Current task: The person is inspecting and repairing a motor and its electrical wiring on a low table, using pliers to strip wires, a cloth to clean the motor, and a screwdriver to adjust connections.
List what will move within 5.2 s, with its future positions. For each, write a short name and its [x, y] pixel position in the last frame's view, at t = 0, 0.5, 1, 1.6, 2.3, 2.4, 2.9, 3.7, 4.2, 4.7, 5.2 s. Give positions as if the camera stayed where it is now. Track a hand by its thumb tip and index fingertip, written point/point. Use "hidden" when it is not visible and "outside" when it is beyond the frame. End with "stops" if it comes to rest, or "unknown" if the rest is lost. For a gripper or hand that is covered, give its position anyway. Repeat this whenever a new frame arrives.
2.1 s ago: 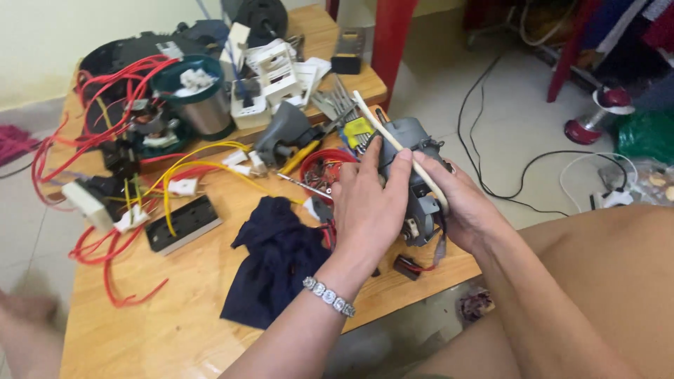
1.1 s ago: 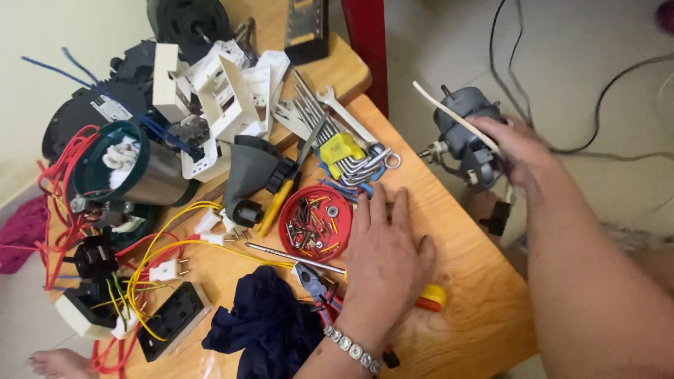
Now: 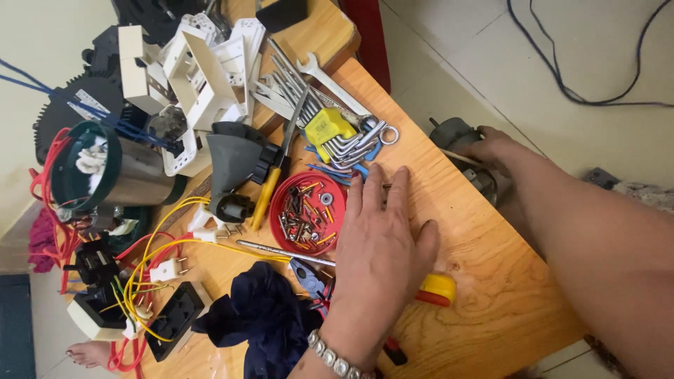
grey electric motor with white cable: [461, 156] [480, 155] [480, 155] hidden hidden hidden hidden hidden hidden hidden hidden
navy blue cloth: [258, 321] [258, 321] [258, 321] [304, 344] [323, 334] [309, 339] [294, 324] [269, 336] [271, 343] [262, 326] [266, 352]
left hand: [431, 223]/[397, 169] [425, 265]/[398, 199] [373, 362]/[333, 287] outside outside/[233, 371] outside outside/[179, 359] outside outside/[175, 363] outside/[138, 375] outside
right hand: [459, 155]/[479, 131] [458, 130]/[477, 104] [469, 171]/[477, 143] [346, 258]/[347, 226] [245, 360]/[246, 347] [226, 369]/[232, 354] outside/[207, 354] outside/[174, 353] outside/[182, 371] outside/[183, 352] outside/[193, 361]

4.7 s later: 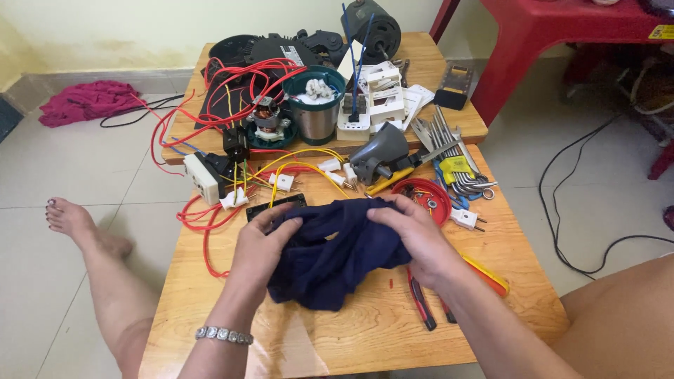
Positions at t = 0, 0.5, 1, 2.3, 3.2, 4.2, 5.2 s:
navy blue cloth: [332, 253] [313, 278] [325, 250] [225, 210] [336, 255] [355, 267] [281, 276]
red and black pliers: [427, 295] [427, 295] [427, 295] [427, 295] [416, 270] [490, 265] [492, 264]
left hand: [304, 223]/[295, 206] [293, 233]/[287, 219] [340, 266]/[310, 213] [241, 216]/[210, 192] [332, 288]/[329, 226] [392, 291]/[387, 271] [313, 287]/[305, 263]
right hand: [366, 212]/[370, 200] [341, 246]/[348, 218] [343, 224]/[341, 216] [329, 208]/[338, 209] [400, 279]/[426, 249] [451, 240]/[463, 237] [384, 254]/[407, 246]

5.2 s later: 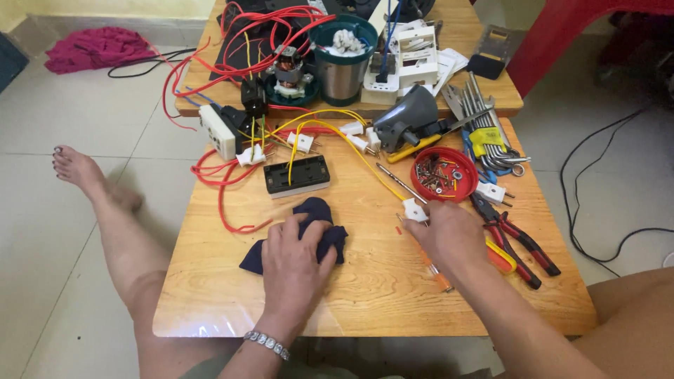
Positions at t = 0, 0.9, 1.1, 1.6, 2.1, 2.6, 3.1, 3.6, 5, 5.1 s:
navy blue cloth: [300, 238] [325, 236] [366, 228] [354, 202] [324, 222] [325, 223] [324, 221] [327, 220] [318, 234] [317, 234]
yellow and red screwdriver: [490, 253] [444, 250] [446, 247] [480, 226] [384, 254] [384, 254] [384, 254] [376, 246] [490, 223] [477, 228]
small orange tester screwdriver: [434, 268] [451, 290] [459, 286] [481, 275] [370, 276] [370, 276] [370, 276] hidden [477, 256] [472, 261]
round red dish of screws: [443, 176] [443, 176] [443, 176] [443, 176] [443, 176] [443, 176] [441, 177] [396, 238] stops
white plug on yellow wire: [416, 211] [371, 172] stops
left hand: [331, 252]/[325, 227] [358, 250]/[355, 227] [397, 238]/[393, 215] [366, 183]/[348, 172] [349, 241]/[342, 212] [352, 241]/[345, 212] [352, 238]/[346, 211] [345, 240]/[336, 212] [333, 257]/[329, 232] [333, 257]/[329, 232]
right hand: [406, 225]/[430, 219] [429, 271]/[455, 251] [434, 268]/[451, 248] [462, 248]/[468, 216] [382, 227]/[393, 222] [439, 223]/[442, 211] [443, 179]/[449, 170] [372, 264]/[388, 254] [471, 227]/[487, 244] [462, 239]/[482, 245]

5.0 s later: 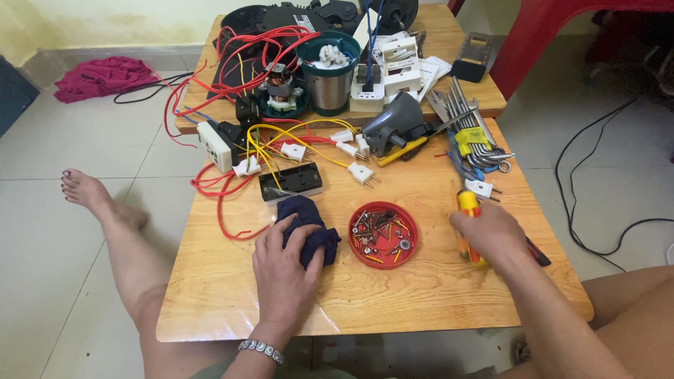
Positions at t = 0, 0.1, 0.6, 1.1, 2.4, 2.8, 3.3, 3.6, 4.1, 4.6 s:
navy blue cloth: [305, 232] [305, 231] [303, 228] [309, 209] stops
yellow and red screwdriver: [469, 211] [458, 216] [448, 208] [441, 199] stops
small orange tester screwdriver: [462, 245] [458, 251] [411, 208] stops
grey pivot bracket with black knob: [409, 135] [409, 135] [409, 135] [403, 136] [391, 135] [413, 118] [437, 100] [440, 98] [412, 125] [398, 137]
left hand: [321, 253]/[316, 230] [321, 253]/[315, 229] [323, 250]/[316, 226] [335, 220]/[325, 200] stops
right hand: [454, 218]/[471, 233] [446, 230]/[468, 235] [444, 200]/[455, 181] [407, 145]/[416, 121] [380, 138]/[397, 123] [433, 105]/[426, 123] [450, 105]/[419, 113] [440, 105]/[418, 112] [434, 118]/[431, 131] [403, 133]/[413, 119]

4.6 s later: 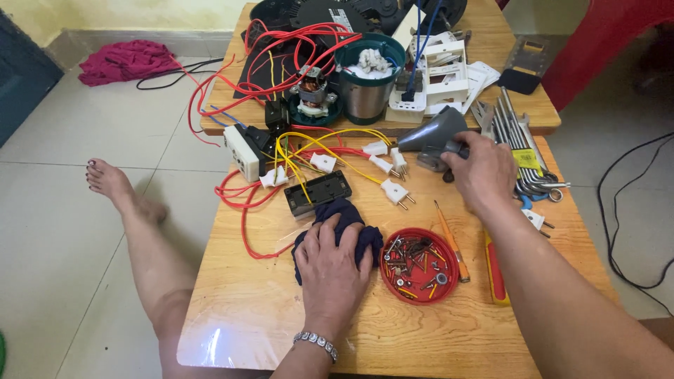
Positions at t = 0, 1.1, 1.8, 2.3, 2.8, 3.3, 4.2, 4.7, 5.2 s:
navy blue cloth: [339, 236] [306, 240] [316, 257] [258, 267] [256, 250] [253, 258] stops
small orange tester screwdriver: [452, 243] [452, 243] [452, 243] [452, 243] [452, 243] [452, 243] [452, 243] [452, 243] [445, 230]
left hand: [368, 250]/[357, 227] [314, 225]/[300, 228] [348, 257]/[342, 243] [267, 269]/[272, 239] [272, 235]/[232, 201] [291, 270]/[262, 231] [234, 238]/[249, 216] [309, 204]/[292, 199] [334, 219]/[301, 188]
right hand: [448, 155]/[459, 140] [474, 254]/[467, 235] [460, 250]/[450, 236] [465, 255]/[459, 243] [478, 260]/[469, 246] [484, 257]/[483, 250] [555, 219]/[464, 209] [461, 244]/[459, 234] [453, 249]/[455, 238]

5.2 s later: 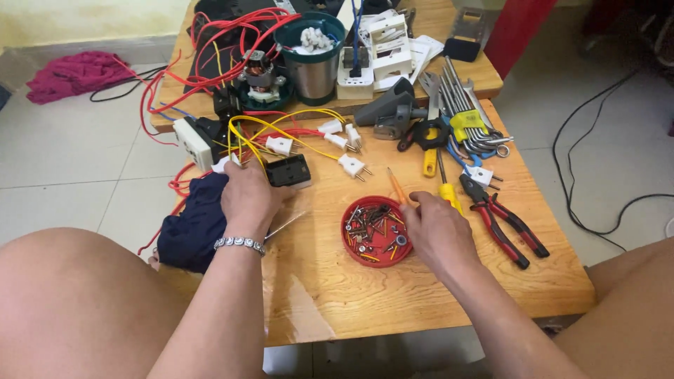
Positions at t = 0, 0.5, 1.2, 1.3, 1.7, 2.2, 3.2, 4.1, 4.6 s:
small orange tester screwdriver: [399, 193] [406, 214] [385, 193] [388, 183] [339, 208] [340, 220] [348, 237] [352, 240] [348, 242]
white power strip with black back: [282, 173] [293, 161] [294, 184] [292, 184] [294, 182] [310, 188] [327, 202] stops
left hand: [294, 197]/[258, 171] [290, 151]/[285, 172] [261, 173]/[306, 191] [258, 175]/[302, 192] [269, 169]/[292, 183] [288, 173]/[303, 191] [314, 191]/[315, 210] [320, 195]/[324, 208] [326, 195]/[325, 211]
right hand: [407, 209]/[411, 200] [413, 229]/[422, 218] [396, 204]/[395, 196] [398, 193]/[397, 185] [358, 221]/[356, 219] [364, 228]/[355, 237] [367, 256]/[356, 242] [361, 257]/[352, 235] [358, 259]/[343, 230]

